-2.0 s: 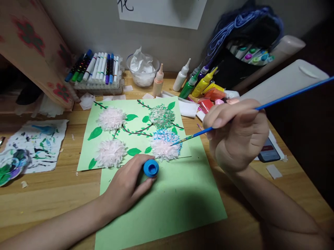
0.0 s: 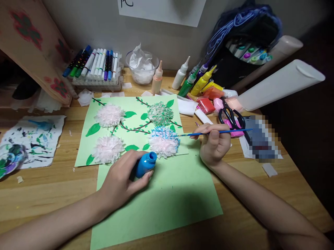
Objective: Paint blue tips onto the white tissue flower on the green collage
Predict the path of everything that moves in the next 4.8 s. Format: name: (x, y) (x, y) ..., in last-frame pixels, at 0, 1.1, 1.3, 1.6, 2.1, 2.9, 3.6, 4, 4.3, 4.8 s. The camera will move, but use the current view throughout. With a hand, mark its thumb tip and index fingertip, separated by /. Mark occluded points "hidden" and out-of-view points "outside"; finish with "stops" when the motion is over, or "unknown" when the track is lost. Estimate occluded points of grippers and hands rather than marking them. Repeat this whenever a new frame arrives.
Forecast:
thin blue paintbrush: (215, 132) (216, 133) (216, 133) (215, 134) (219, 135) (235, 154) (272, 199) hidden (244, 100) (215, 98)
small blue paint bottle: (146, 164) (146, 164) (147, 164) (146, 164) (146, 165) (147, 167) (148, 169) (144, 168) (125, 107) (131, 97)
left hand: (149, 169)/(150, 157) (149, 170)/(149, 158) (149, 170)/(149, 158) (149, 170)/(149, 159) (149, 171)/(150, 158) (142, 169)/(145, 157) (142, 169)/(145, 158) (140, 171)/(143, 159) (132, 117)/(128, 109) (135, 104)/(133, 94)
right hand: (214, 131)/(204, 133) (215, 130)/(209, 133) (214, 131)/(207, 133) (216, 132)/(209, 132) (221, 133)/(211, 134) unknown

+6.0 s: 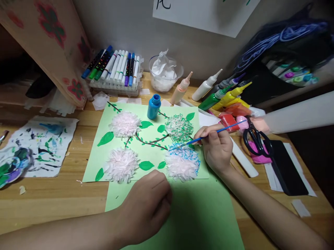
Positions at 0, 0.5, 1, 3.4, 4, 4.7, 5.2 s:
thin blue paintbrush: (207, 135) (204, 135) (210, 134) (254, 131) (221, 127) (204, 152) (213, 145)
right hand: (211, 131)/(203, 135) (209, 131)/(201, 136) (213, 129)/(206, 134) (251, 126)/(222, 138) (208, 132)/(194, 142) (189, 154)/(183, 159) (197, 148)/(188, 154)

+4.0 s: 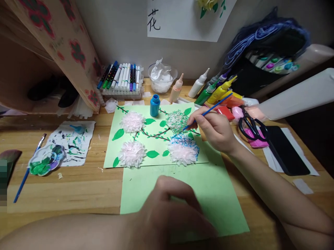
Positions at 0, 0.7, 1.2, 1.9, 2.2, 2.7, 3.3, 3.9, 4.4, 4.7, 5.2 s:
thin blue paintbrush: (206, 112) (195, 133) (201, 126) (201, 126) (229, 86) (189, 69) (183, 76) (191, 71) (215, 123) (213, 134) (212, 136)
left hand: outside/(188, 230) (175, 170)/(173, 174) (175, 170)/(173, 173) (174, 168)/(172, 173) (170, 165)/(171, 172) (170, 165)/(171, 173) (170, 164)/(170, 172) (170, 164)/(171, 172) (168, 161)/(167, 176) (169, 163)/(167, 178) (170, 164)/(167, 179)
right hand: (196, 117)/(188, 127) (184, 136)/(180, 141) (189, 130)/(183, 136) (192, 127)/(184, 135) (223, 85)/(212, 89) (183, 69)/(176, 79) (177, 78)/(170, 85) (190, 68)/(180, 75) (213, 120)/(204, 126) (202, 136)/(195, 136) (199, 137)/(193, 138)

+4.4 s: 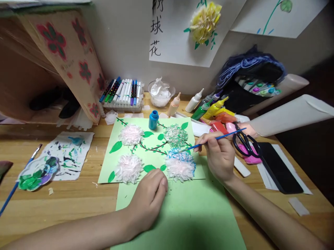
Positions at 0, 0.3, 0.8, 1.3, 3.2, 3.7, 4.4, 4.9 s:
thin blue paintbrush: (210, 142) (208, 153) (208, 154) (207, 153) (202, 145) (201, 148) (198, 148) (196, 142)
right hand: (208, 139)/(200, 144) (198, 154)/(192, 154) (196, 155)/(190, 155) (196, 153)/(189, 155) (194, 146)/(187, 149) (192, 148)/(187, 153) (191, 149)/(186, 154) (193, 140)/(189, 145)

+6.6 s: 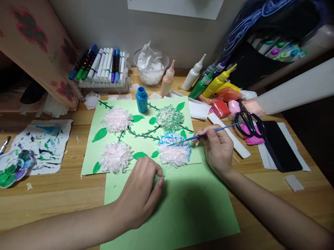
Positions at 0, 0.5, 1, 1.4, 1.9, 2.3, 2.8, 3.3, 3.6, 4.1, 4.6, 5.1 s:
thin blue paintbrush: (205, 134) (209, 131) (203, 133) (207, 130) (212, 133) (207, 135) (213, 129) (219, 127) (209, 127) (214, 116) (180, 54) (152, 76)
left hand: (159, 177)/(161, 180) (160, 176)/(161, 179) (160, 176)/(162, 180) (160, 177)/(162, 180) (160, 177)/(161, 180) (160, 176)/(162, 180) (160, 177)/(162, 180) (160, 177)/(162, 180) (162, 178)/(161, 181) (164, 192)/(161, 198) (159, 178)/(153, 187) (159, 177)/(152, 187)
right hand: (211, 129)/(203, 134) (211, 127)/(205, 133) (209, 126)/(203, 131) (212, 124)/(204, 129) (218, 125)/(210, 132) (214, 126)/(207, 132) (216, 124)/(209, 130) (227, 119)/(217, 126) (224, 115)/(215, 122) (230, 112)/(217, 112) (182, 26)/(156, 69) (154, 63)/(144, 83)

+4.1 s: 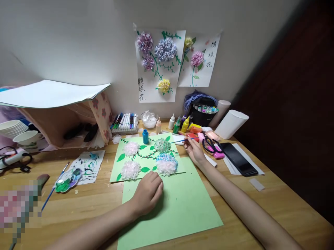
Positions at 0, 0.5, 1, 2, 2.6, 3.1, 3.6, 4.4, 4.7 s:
thin blue paintbrush: (184, 140) (158, 120) (151, 125) (156, 123) (187, 149) (184, 152) (187, 151) stops
left hand: (161, 182)/(160, 192) (158, 176)/(156, 187) (158, 177)/(155, 188) (159, 178)/(155, 189) stops
right hand: (188, 137)/(185, 138) (157, 117)/(152, 123) (152, 122)/(148, 128) (159, 119)/(154, 124) (190, 145)/(188, 149) (187, 147)/(185, 151) (188, 146)/(187, 150) stops

